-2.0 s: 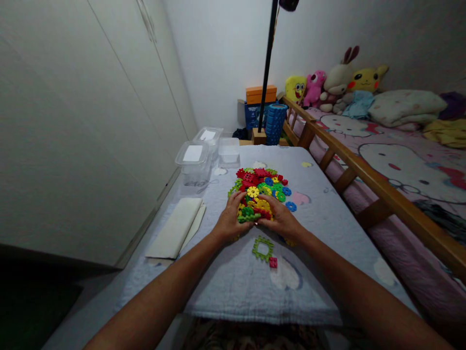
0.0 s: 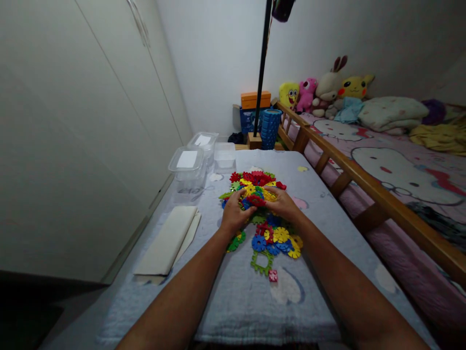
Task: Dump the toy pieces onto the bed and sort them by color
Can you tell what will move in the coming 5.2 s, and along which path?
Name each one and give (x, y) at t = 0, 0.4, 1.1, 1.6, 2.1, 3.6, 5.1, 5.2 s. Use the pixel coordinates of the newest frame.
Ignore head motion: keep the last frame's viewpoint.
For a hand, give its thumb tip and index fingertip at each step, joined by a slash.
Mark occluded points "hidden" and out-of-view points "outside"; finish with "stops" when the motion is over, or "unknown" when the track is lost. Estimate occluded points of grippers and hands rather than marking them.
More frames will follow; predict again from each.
pile of colorful toy pieces: (258, 207) (258, 212) (257, 212) (258, 214) (249, 219) (253, 218) (251, 214) (250, 213)
left hand: (254, 207)/(247, 191) (238, 197)/(237, 192) (234, 200)/(224, 189) (232, 199)/(226, 189) (231, 198)/(224, 187) (236, 198)/(235, 192) (241, 201)/(239, 194) (240, 201)/(239, 194)
right hand: (259, 201)/(258, 192) (256, 173)/(266, 184) unknown

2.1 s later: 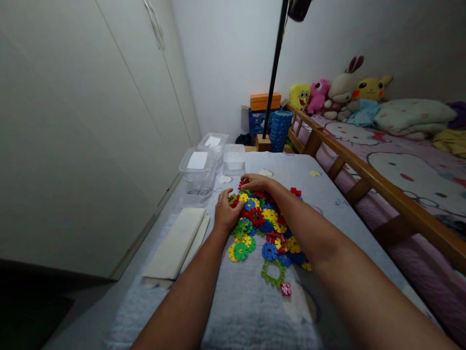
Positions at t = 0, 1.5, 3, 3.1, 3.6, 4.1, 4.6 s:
left hand: (241, 201)/(234, 190) (247, 202)/(245, 195) (251, 205)/(248, 197) (251, 205)/(249, 198) (248, 202)/(247, 197) (242, 199)/(239, 191) (247, 204)/(247, 203)
right hand: (242, 189)/(240, 182) (268, 197)/(264, 182) (271, 217)/(266, 201) (271, 213)/(266, 200) (256, 192)/(259, 181) (263, 191)/(259, 189) (262, 203)/(257, 201)

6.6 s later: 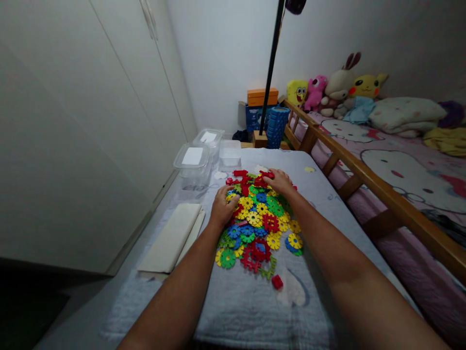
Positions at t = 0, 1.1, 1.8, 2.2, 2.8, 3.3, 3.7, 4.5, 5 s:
pile of colorful toy pieces: (257, 218) (250, 221) (260, 221) (256, 224) (260, 224) (259, 219) (260, 216) (262, 205) (260, 207)
left hand: (237, 197)/(235, 189) (231, 191)/(228, 186) (237, 195)/(235, 189) (241, 198)/(239, 192) (237, 243)/(230, 203) (249, 263)/(240, 211) (256, 242)/(253, 204) (261, 191)/(253, 176) (245, 193)/(241, 176)
right hand: (263, 178)/(267, 172) (236, 187)/(235, 182) (287, 198)/(289, 188) (263, 212)/(268, 192) (288, 256)/(287, 210) (276, 254)/(274, 213) (265, 234)/(266, 205) (265, 181)/(266, 179) (274, 188)/(271, 180)

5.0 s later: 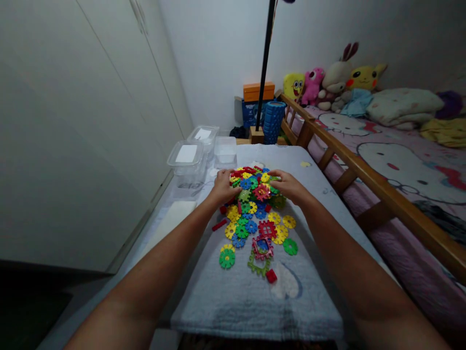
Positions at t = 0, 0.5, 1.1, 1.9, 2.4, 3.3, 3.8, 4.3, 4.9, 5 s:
pile of colorful toy pieces: (255, 202) (254, 204) (256, 218) (251, 219) (254, 220) (255, 217) (257, 215) (256, 213) (254, 206) (255, 205)
left hand: (240, 189)/(236, 173) (237, 188)/(231, 178) (246, 195)/(247, 192) (238, 171)/(235, 167) (247, 174)/(251, 179) (234, 260)/(230, 204) (241, 232)/(233, 199) (248, 266)/(237, 213) (269, 245)/(254, 207) (268, 242)/(254, 206)
right hand: (269, 184)/(265, 176) (279, 178)/(279, 174) (270, 188)/(272, 194) unknown

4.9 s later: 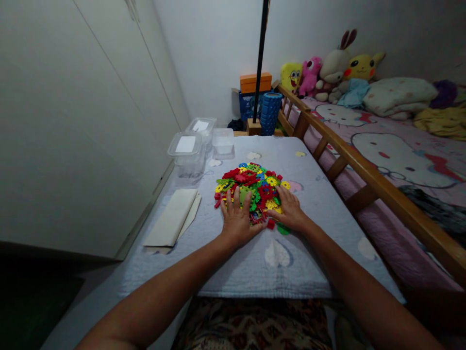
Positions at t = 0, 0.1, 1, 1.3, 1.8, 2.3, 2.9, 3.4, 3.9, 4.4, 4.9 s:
flat red toothed piece: hidden hidden hidden (267, 171) (268, 161) (286, 163) stops
left hand: (265, 226)/(251, 193) (263, 224)/(251, 191) (234, 174)/(232, 173) (233, 173)/(233, 174) (230, 172)/(232, 173) (232, 173)/(234, 174) stops
right hand: (267, 212)/(274, 187) (271, 218)/(277, 188) (268, 205)/(270, 186) (259, 187)/(256, 182) (273, 163)/(270, 163) (293, 170)/(288, 167) (292, 172)/(288, 170) (290, 171)/(288, 168) (288, 171)/(287, 166) (290, 171)/(287, 168) (285, 171)/(284, 166)

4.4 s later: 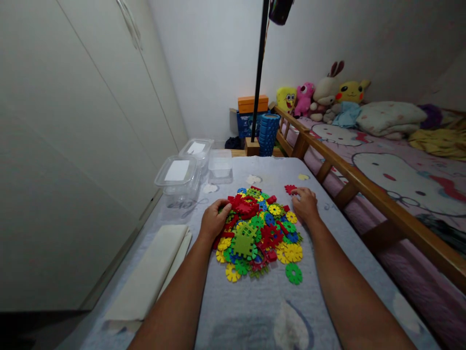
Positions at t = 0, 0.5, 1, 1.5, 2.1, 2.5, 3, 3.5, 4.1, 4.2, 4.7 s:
flat red toothed piece: (291, 189) (290, 186) (290, 185) (287, 174) (287, 170) stops
small red block: (272, 199) (272, 199) (272, 199) (272, 199) (272, 199) (272, 199) (272, 199) (272, 199) (291, 176) (290, 178) (291, 181)
right hand: (294, 198)/(290, 193) (289, 197)/(287, 191) (288, 197)/(287, 191) (283, 185)/(284, 181) (284, 180)/(285, 176) (283, 180)/(286, 176) (285, 181)/(287, 177) (274, 196)/(272, 193) (291, 179)/(290, 177) (291, 180)/(290, 178) (294, 185)/(289, 183)

